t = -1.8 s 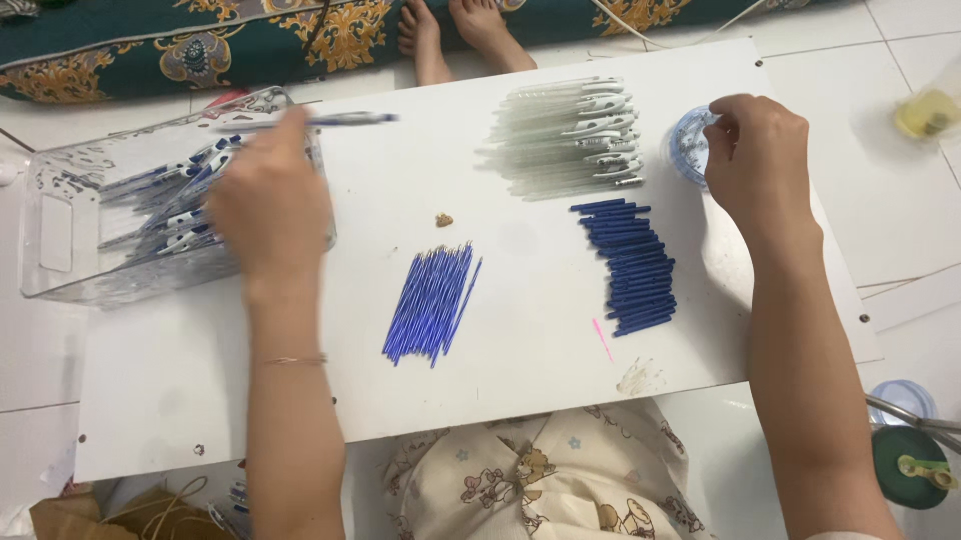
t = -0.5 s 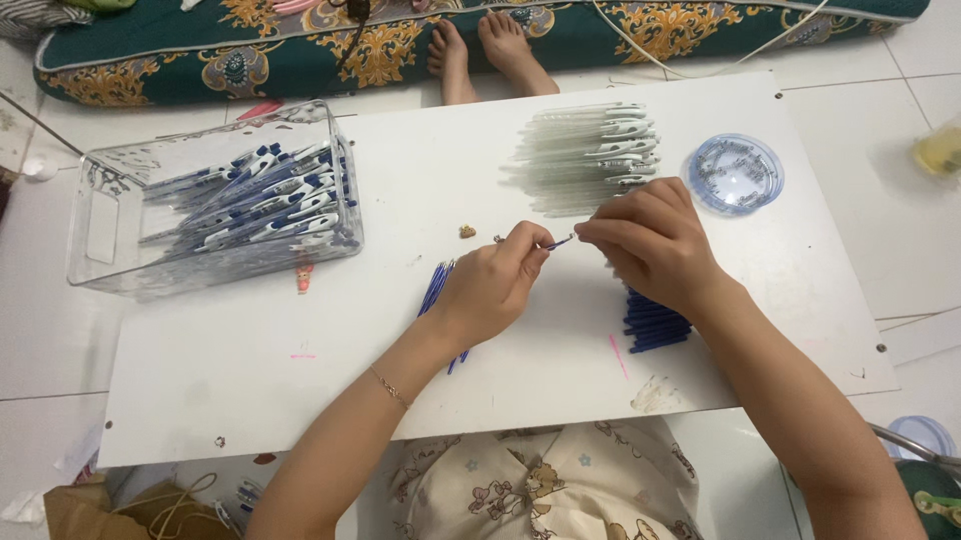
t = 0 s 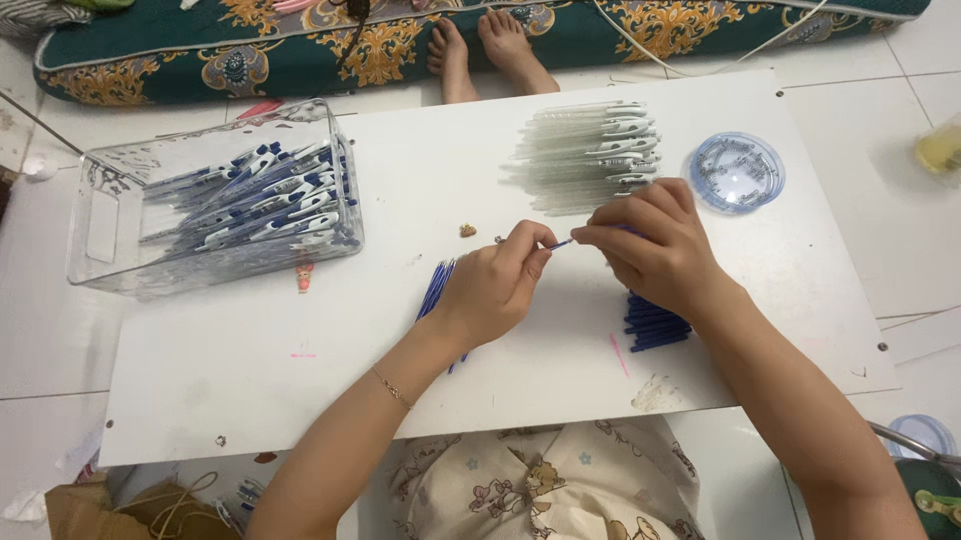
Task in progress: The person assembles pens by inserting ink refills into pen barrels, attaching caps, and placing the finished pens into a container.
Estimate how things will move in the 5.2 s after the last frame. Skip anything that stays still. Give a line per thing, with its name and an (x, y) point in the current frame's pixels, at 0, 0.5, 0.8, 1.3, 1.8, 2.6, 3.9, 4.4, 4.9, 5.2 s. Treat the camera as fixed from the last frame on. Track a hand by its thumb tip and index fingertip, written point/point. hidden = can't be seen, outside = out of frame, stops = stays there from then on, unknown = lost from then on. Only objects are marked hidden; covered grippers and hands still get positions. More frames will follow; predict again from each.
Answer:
clear pen barrel with white clip: hidden hidden hidden hidden (616, 180) (577, 247) (552, 288) (535, 268) (541, 259) (547, 263)
left hand: (542, 250)/(549, 252) (542, 248)/(549, 248) (554, 260)/(554, 255) (543, 253)/(541, 256) (544, 260)/(541, 266) (547, 257)/(544, 258) (565, 302)/(579, 322) (545, 276)/(544, 305) (549, 272)/(566, 296) (545, 270)/(541, 315)
right hand: (587, 225)/(584, 236) (590, 222)/(588, 233) (571, 245)/(563, 255) (633, 190)/(629, 169) (631, 187)/(632, 179) (575, 234)/(572, 241) (600, 350)/(626, 340) unknown

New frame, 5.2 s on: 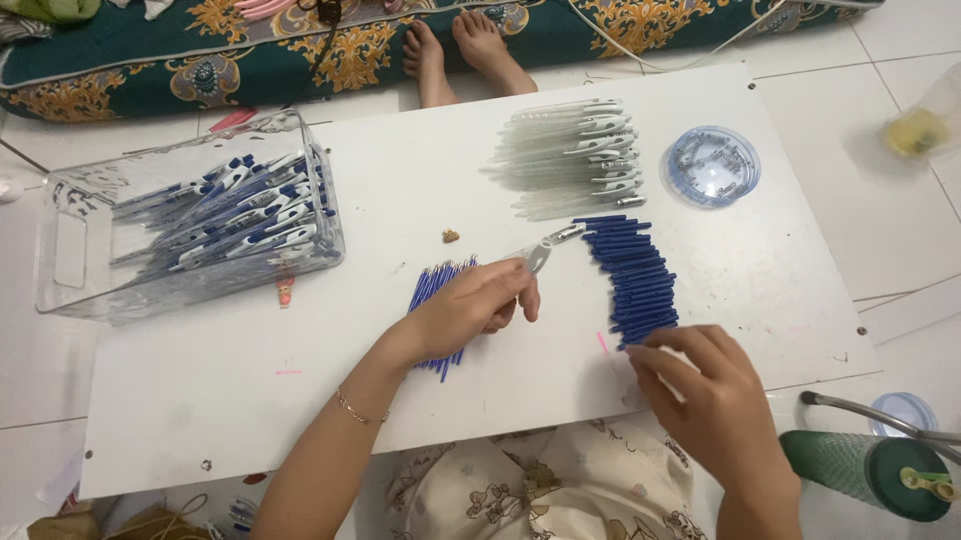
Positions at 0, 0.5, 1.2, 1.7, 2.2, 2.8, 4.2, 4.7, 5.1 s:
clear pen barrel with white clip: (529, 266) (524, 254) (492, 223) (508, 227) (514, 241) (511, 247) (293, 186) hidden hidden
clear pen barrel with white clip: (556, 239) (556, 239) (556, 239) (556, 239) (556, 239) hidden hidden (702, 142) (700, 134)
dark blue pen cap plunger: (634, 348) (613, 371) (539, 204) (543, 220) (553, 232) (550, 239) hidden hidden hidden
left hand: (527, 273)/(526, 318) (520, 267)/(531, 253) (494, 227)/(504, 212) (501, 230)/(507, 218) (512, 237)/(516, 223) (511, 247)/(514, 228) (356, 189)/(343, 186) (461, 292)/(448, 302) (469, 275)/(456, 283)
right hand: (639, 362)/(634, 353) (625, 378)/(622, 370) (548, 194)/(543, 195) (551, 211)/(542, 213) (538, 243)/(539, 219) (544, 239)/(547, 240) (605, 170)/(589, 147) (708, 170)/(719, 180) (708, 164)/(714, 160)

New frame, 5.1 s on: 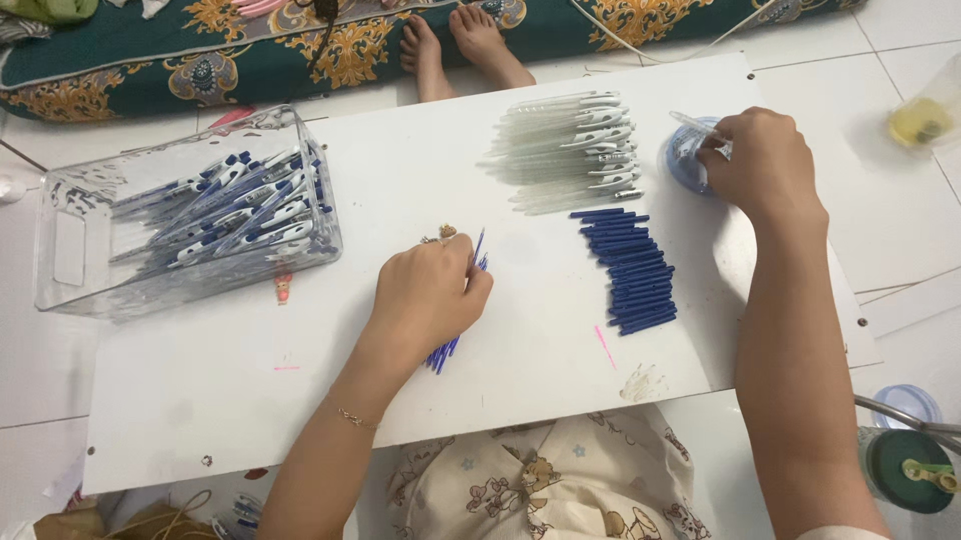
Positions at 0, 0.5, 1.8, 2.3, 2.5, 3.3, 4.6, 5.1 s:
clear pen barrel with white clip: (700, 127) (701, 130) (649, 153) (574, 240) (570, 243) (659, 164) (631, 179) (571, 209)
thin blue ink refill: (476, 255) (488, 256) (516, 250) (516, 248) (515, 247) (523, 243) (533, 249) hidden
left hand: (467, 271)/(454, 280) (480, 266)/(471, 273) (499, 256)/(497, 261) (503, 257)/(504, 259) (503, 256)/(503, 259) (513, 254)/(514, 253) (523, 257)/(524, 254) (534, 281)/(548, 243)
right hand: (708, 158)/(714, 153) (719, 154)/(723, 165) (650, 146)/(621, 151) (576, 209)/(555, 219) (574, 214)/(552, 223) (686, 144)/(590, 169) (631, 147)/(581, 202) (556, 191)/(543, 212)

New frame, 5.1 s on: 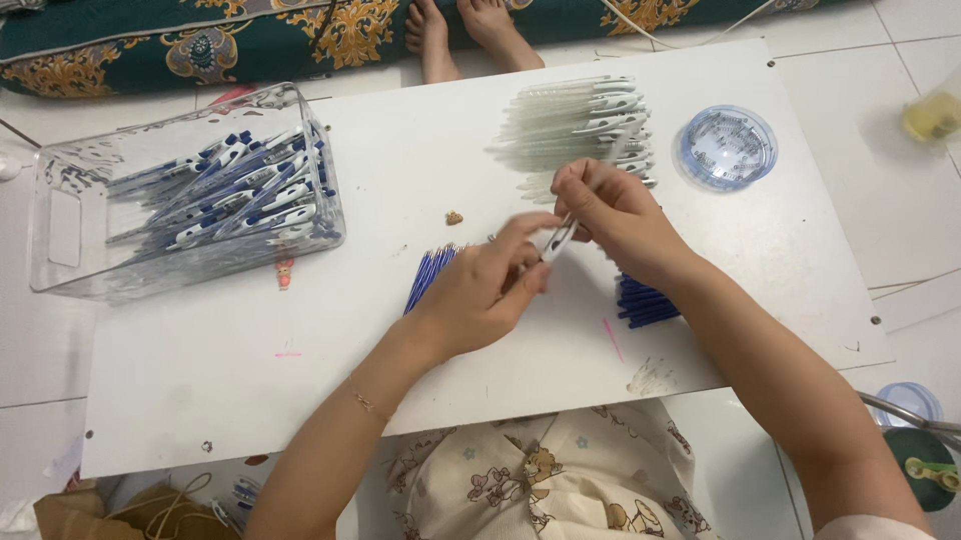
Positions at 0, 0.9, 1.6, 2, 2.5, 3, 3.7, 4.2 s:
clear pen barrel with white clip: (586, 195) (510, 204) (489, 221) (508, 238) (491, 244) (483, 241) hidden hidden
dark blue pen cap plunger: hidden (594, 210) (573, 185) (570, 213) (549, 235) (551, 227) hidden hidden
left hand: (545, 269)/(560, 230) (524, 248)/(521, 235) (502, 221)/(500, 205) (529, 235)/(529, 222) (536, 240)/(544, 225) (531, 237)/(525, 212) (270, 167)/(281, 125) (471, 219)/(452, 226)
right hand: (569, 176)/(553, 199) (599, 213)/(597, 210) (577, 193)/(570, 182) (572, 208)/(573, 201) (540, 246)/(543, 236) (546, 230)/(552, 225) (727, 128)/(726, 119) (740, 151)/(723, 147)

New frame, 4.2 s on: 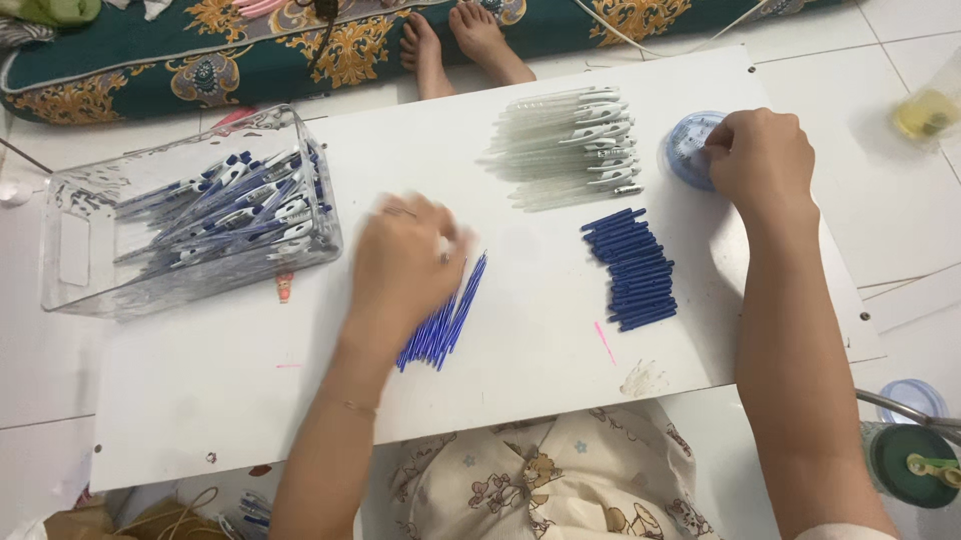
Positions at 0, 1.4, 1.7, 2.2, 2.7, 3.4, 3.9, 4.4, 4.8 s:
thin blue ink refill: hidden (504, 235) (510, 237) (514, 241) (508, 234) (509, 232) (514, 237) (518, 244) (499, 271)
clear pen barrel with white clip: hidden hidden hidden hidden hidden (650, 118) (573, 210) (588, 209) (552, 245)
left hand: (465, 230)/(447, 238) (490, 242)/(487, 248) (500, 241)/(500, 242) (508, 243)/(504, 246) (502, 231)/(499, 226) (501, 228)/(494, 242) (512, 236)/(505, 237) (516, 248)/(509, 247) (402, 211)/(522, 227)
right hand: (729, 156)/(713, 152) (700, 113)/(698, 94) (550, 215)/(541, 220) (551, 223)/(542, 231) (595, 145)/(594, 115) (721, 77)/(708, 79) (537, 224)/(542, 215) (522, 243)/(529, 233) (543, 248)/(541, 242)

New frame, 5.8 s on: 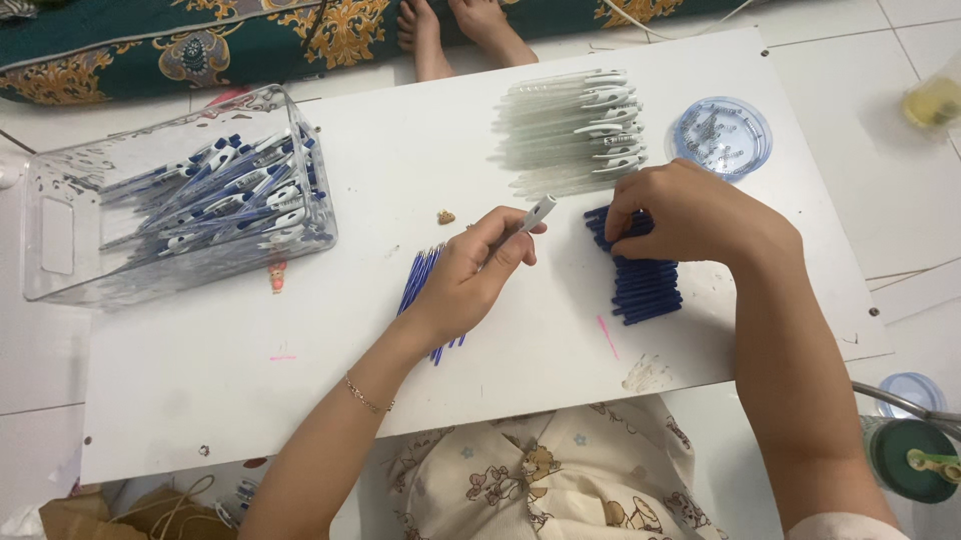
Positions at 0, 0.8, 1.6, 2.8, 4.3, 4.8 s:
clear pen barrel with white clip: (521, 229) (517, 223) (513, 221) (258, 178) (267, 189) (267, 189)
dark blue pen cap plunger: (619, 235) (574, 208) (576, 204) (324, 154) stops
thin blue ink refill: hidden hidden hidden (478, 293) (512, 238) (514, 238)
left hand: (519, 238)/(541, 239) (521, 221)/(510, 209) (516, 218)/(510, 203) (304, 173)/(301, 150) (502, 240)/(496, 245) (507, 240)/(499, 244)
right hand: (623, 253)/(616, 243) (577, 201)/(580, 213) (577, 211)/(589, 202) (718, 141)/(716, 125) (554, 203)/(539, 208) (540, 219)/(525, 227)

